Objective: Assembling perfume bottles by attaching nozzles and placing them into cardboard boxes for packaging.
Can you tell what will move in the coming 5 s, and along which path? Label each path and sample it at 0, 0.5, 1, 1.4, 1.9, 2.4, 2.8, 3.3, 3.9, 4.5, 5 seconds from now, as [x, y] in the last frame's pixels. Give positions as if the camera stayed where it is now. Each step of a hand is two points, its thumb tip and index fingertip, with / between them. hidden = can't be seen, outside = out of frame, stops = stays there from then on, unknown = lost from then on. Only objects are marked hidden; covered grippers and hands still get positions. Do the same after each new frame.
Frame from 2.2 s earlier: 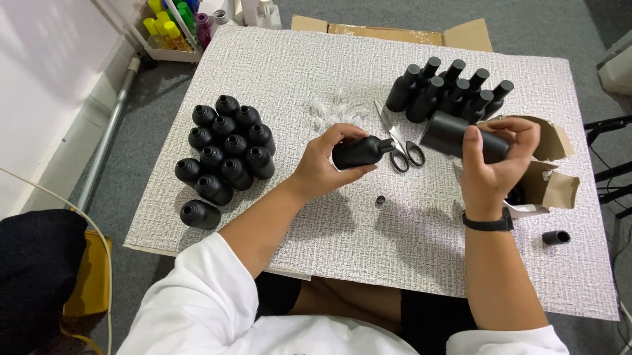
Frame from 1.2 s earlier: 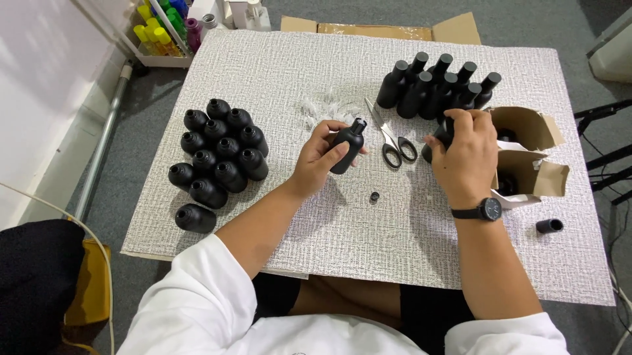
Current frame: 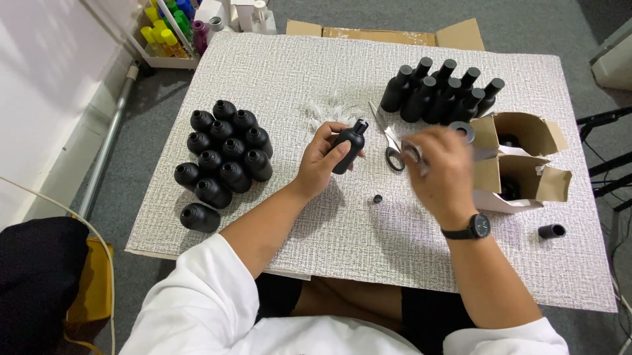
black perfume bottle: [349, 147] [347, 149] [348, 153] [356, 161] [358, 169] [359, 171] [360, 171] [359, 171] [360, 171] [359, 174] [360, 182]
small black spray nozzle: [377, 199] [382, 203] [390, 157] [392, 154] [400, 154] [398, 159] [396, 161] [394, 162] [392, 162] [391, 166] [390, 180]
left hand: [347, 142]/[350, 132] [346, 145]/[348, 134] [353, 149]/[354, 139] [361, 165]/[362, 151] [364, 176]/[366, 158] [365, 178]/[368, 161] [368, 176]/[370, 161] [367, 175]/[369, 162] [368, 176]/[369, 164] [368, 178]/[368, 166] [370, 187]/[368, 174]
right hand: [401, 153]/[403, 137] [374, 219]/[371, 204] [387, 164]/[387, 149] [399, 159]/[400, 151] [414, 149]/[402, 142] [411, 153]/[400, 151] [409, 151]/[400, 152] [405, 153]/[401, 155] [402, 154]/[400, 156] [401, 157]/[397, 159] [398, 175]/[398, 172]

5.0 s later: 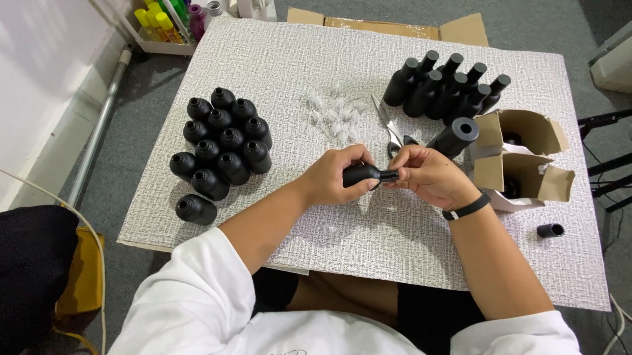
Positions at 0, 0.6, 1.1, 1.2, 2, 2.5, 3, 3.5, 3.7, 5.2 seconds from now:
black perfume bottle: [362, 177] [363, 177] [365, 178] [364, 178] [365, 157] [361, 140] [354, 118] [372, 114] stops
small black spray nozzle: [392, 176] [389, 177] [390, 177] [389, 177] [389, 137] [368, 115] [344, 91] [339, 110] stops
left hand: [373, 182]/[370, 169] [374, 183]/[369, 173] [376, 183]/[371, 173] [376, 183]/[370, 174] [372, 148]/[373, 145] [351, 132]/[361, 124] [339, 116]/[344, 99] [347, 122]/[344, 106] [349, 122]/[346, 106] [344, 120]/[342, 103]
right hand: [400, 171]/[400, 167] [394, 173]/[396, 170] [394, 172]/[395, 169] [393, 173]/[395, 170] [408, 135]/[395, 135] [357, 163]/[367, 137] [354, 131]/[363, 109] [374, 126]/[387, 97] [380, 125]/[390, 92] [380, 125]/[390, 96]

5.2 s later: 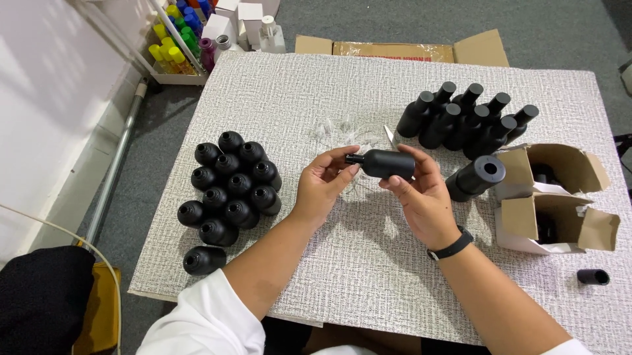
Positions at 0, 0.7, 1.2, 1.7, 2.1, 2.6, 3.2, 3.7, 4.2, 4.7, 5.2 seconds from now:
left hand: [355, 170]/[352, 152] [354, 167]/[351, 151] [358, 168]/[351, 152] [358, 170]/[353, 154] [359, 172]/[355, 156] [359, 170]/[355, 156] [358, 172]/[353, 156] [362, 175]/[357, 158] [361, 172]/[357, 154] [359, 170]/[354, 154] [347, 159]/[352, 147]

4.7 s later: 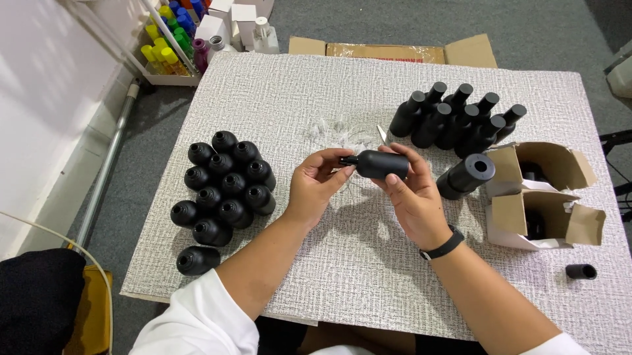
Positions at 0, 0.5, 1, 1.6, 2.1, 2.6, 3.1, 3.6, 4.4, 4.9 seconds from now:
left hand: [352, 170]/[347, 154] [340, 159]/[345, 147] stops
right hand: [391, 174]/[395, 143] [393, 174]/[401, 140] [395, 176]/[400, 145] [387, 179]/[397, 149] [394, 176]/[395, 156] [383, 182]/[397, 150] [390, 176]/[404, 151] [383, 181]/[396, 150] [373, 187]/[387, 154] [385, 180]/[390, 163]

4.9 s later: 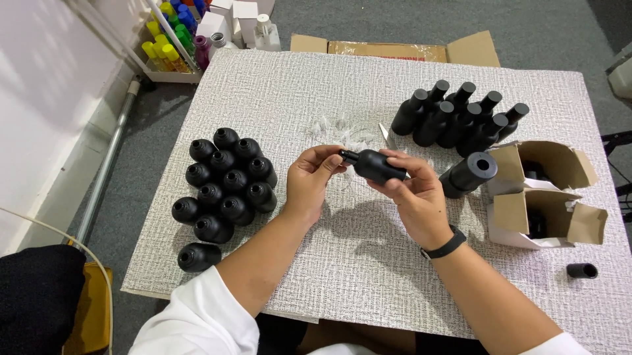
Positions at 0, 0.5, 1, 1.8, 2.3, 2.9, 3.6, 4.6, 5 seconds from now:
black perfume bottle: [378, 167] [377, 171] [351, 187] [362, 194] [363, 197] [364, 192] [364, 192] [360, 181] [361, 178]
small black spray nozzle: [346, 155] [346, 155] [344, 155] [371, 170] [374, 178] [375, 172] [373, 171] [360, 150] [362, 148]
left hand: [338, 156]/[339, 149] [338, 155]/[339, 148] [333, 150]/[344, 146] [377, 204]/[369, 168] [379, 198]/[367, 178] [383, 198]/[369, 175] [381, 197]/[367, 175] [367, 176]/[364, 158] [370, 176]/[364, 156]
right hand: [386, 178]/[392, 161] [370, 191]/[385, 157] [351, 209]/[347, 196] [347, 209]/[377, 156] [349, 212]/[374, 173] [356, 213]/[381, 165] [357, 216]/[381, 165] [574, 172]/[545, 159] [558, 177]/[532, 168]

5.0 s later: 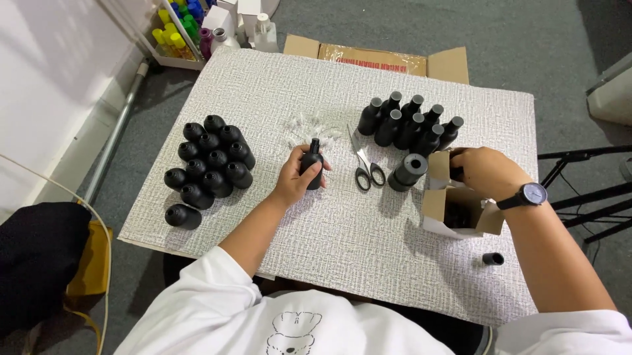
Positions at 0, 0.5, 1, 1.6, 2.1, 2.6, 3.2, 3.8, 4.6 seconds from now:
black perfume bottle: [312, 168] [308, 168] [304, 166] [267, 179] [247, 195] [249, 196] [252, 196] [254, 195] [244, 181]
small black spray nozzle: [315, 144] [312, 145] [309, 144] [302, 168] [285, 197] hidden hidden hidden [249, 159]
black bottle cap: hidden [455, 170] [467, 160] [342, 173] [301, 198] [298, 202] [304, 201] [304, 198] [320, 197]
left hand: [318, 166]/[317, 151] [315, 168]/[313, 151] [313, 169]/[303, 149] [278, 192]/[272, 165] [260, 205]/[259, 177] [260, 190]/[261, 180] [264, 190]/[266, 186] [266, 186]/[266, 183] [243, 202]/[266, 167]
right hand: [469, 182]/[454, 174] [458, 176]/[452, 172] [467, 173]/[477, 172] [334, 181]/[349, 165] [296, 203]/[297, 185] [306, 207]/[300, 190] [312, 202]/[308, 190] [311, 198]/[305, 189] [322, 205]/[329, 189]

